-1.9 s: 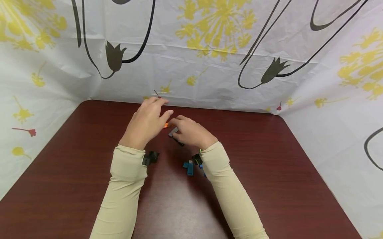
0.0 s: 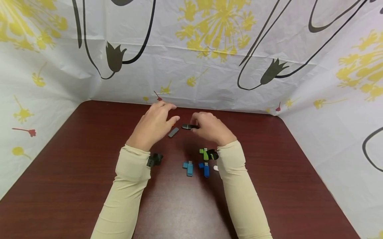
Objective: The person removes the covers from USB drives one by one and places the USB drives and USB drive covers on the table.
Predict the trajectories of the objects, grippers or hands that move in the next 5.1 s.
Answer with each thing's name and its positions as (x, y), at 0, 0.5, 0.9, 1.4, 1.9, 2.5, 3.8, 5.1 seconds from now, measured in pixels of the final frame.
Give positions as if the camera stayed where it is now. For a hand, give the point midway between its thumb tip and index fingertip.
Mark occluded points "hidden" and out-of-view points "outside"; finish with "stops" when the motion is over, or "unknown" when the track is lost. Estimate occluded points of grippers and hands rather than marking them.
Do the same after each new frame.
black USB drive: (193, 127) (195, 121) (196, 120) (197, 121) (209, 116) (201, 126) hidden (191, 154)
black USB drive cover: (185, 127) (186, 121) (186, 120) (187, 121) (179, 115) (180, 115) (183, 117) (184, 122)
left hand: (181, 114) (191, 123) (192, 121) (194, 121) (186, 118) (186, 118) (189, 120) (190, 124)
right hand: (195, 129) (198, 123) (195, 121) (197, 123) (210, 118) (204, 130) (193, 153) (203, 137)

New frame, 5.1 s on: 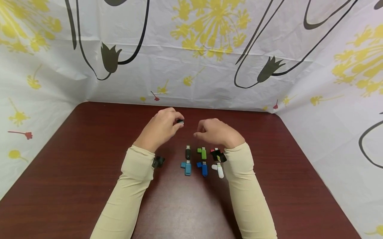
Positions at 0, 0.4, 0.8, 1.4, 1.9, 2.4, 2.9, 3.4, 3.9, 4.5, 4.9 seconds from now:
black USB drive cover: (181, 121) (181, 129) (182, 135) (182, 143) (183, 149) stops
gray USB drive: (172, 131) (172, 131) (172, 131) (172, 131) (172, 131) (172, 131) (172, 131) (172, 131) (172, 131) (171, 133) (170, 139)
left hand: (187, 124) (187, 132) (186, 145) (187, 150) (188, 145) (174, 121) (169, 112) (164, 108) (167, 109) (169, 111) (171, 111)
right hand: (200, 136) (207, 123) (211, 122) (212, 123) (211, 123) (207, 122) (185, 119) (166, 116) (169, 130) (174, 134) (174, 141)

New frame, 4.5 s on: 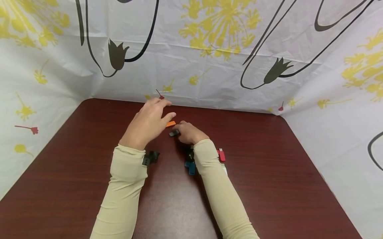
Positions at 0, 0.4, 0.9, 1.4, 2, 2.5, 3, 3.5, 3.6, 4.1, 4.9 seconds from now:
gray USB drive: (177, 132) (175, 139) (175, 142) (182, 125) (192, 117) (192, 117) (194, 118) (194, 118) (193, 118) (194, 119) (208, 116)
gray USB drive cover: (171, 134) (169, 139) (171, 142) (177, 124) (183, 117) (182, 117) (184, 118) (184, 118) (185, 118) (185, 119) (173, 114)
left hand: (176, 110) (178, 110) (178, 111) (180, 114) (189, 120) (186, 118) (188, 120) (189, 120) (189, 120) (189, 120) (179, 117)
right hand: (179, 134) (179, 140) (179, 143) (185, 126) (191, 118) (192, 119) (193, 120) (194, 120) (194, 120) (195, 121) (209, 118)

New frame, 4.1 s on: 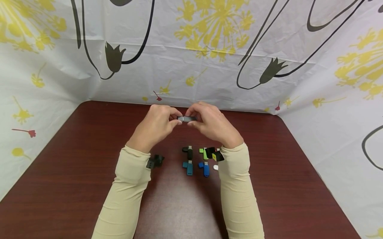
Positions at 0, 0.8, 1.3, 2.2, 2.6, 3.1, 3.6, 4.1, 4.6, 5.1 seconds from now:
gray USB drive: (190, 119) (204, 116) (185, 129) hidden hidden (174, 170) stops
gray USB drive cover: (181, 119) (169, 114) (170, 114) (171, 115) (171, 115) (171, 115) (173, 117) (174, 132) (170, 154) (170, 157)
left hand: (185, 120) (175, 117) (175, 117) (177, 118) (176, 118) (176, 117) (178, 119) (178, 135) (171, 157) (170, 162)
right hand: (191, 121) (205, 118) (190, 134) (178, 165) (176, 168) (180, 164) (188, 148) (202, 128) (209, 123) (210, 126)

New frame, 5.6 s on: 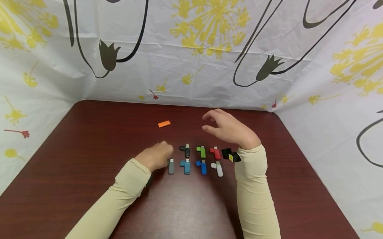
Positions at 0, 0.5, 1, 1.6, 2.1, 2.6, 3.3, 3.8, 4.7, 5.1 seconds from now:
orange USB drive: (166, 123) (166, 123) (166, 123) (166, 123) (166, 123) hidden hidden (166, 138) (171, 127) (177, 124)
orange USB drive cover: (160, 125) (160, 125) (160, 125) (160, 125) (160, 125) (159, 125) (161, 130) (161, 138) (164, 127) (168, 124)
left hand: (169, 161) (169, 160) (164, 125) (163, 112) (157, 107) (159, 108) (162, 110) (161, 111) (166, 117) (171, 120)
right hand: (207, 124) (207, 124) (203, 121) (185, 111) (169, 104) (165, 121) (168, 129) (171, 138) (174, 129) (178, 125)

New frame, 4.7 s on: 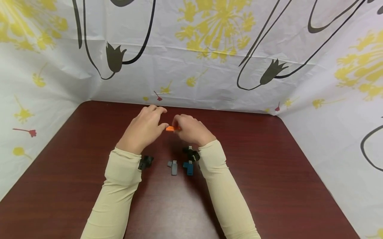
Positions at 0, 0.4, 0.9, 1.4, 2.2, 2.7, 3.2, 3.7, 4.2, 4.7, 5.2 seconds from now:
orange USB drive: (175, 129) (181, 125) (183, 120) (184, 120) (189, 117) (180, 125) hidden hidden hidden (176, 152) (176, 152)
orange USB drive cover: (168, 129) (173, 125) (175, 121) (175, 120) (165, 115) (166, 115) (167, 114) (168, 115) (168, 116) (168, 120) (171, 132)
left hand: (170, 119) (176, 122) (180, 124) (179, 121) (171, 117) (171, 116) (172, 116) (173, 117) (173, 117) (173, 122) (176, 135)
right hand: (178, 131) (182, 127) (184, 123) (184, 123) (190, 120) (184, 127) (179, 146) (175, 154) (177, 153) (188, 134) (202, 123)

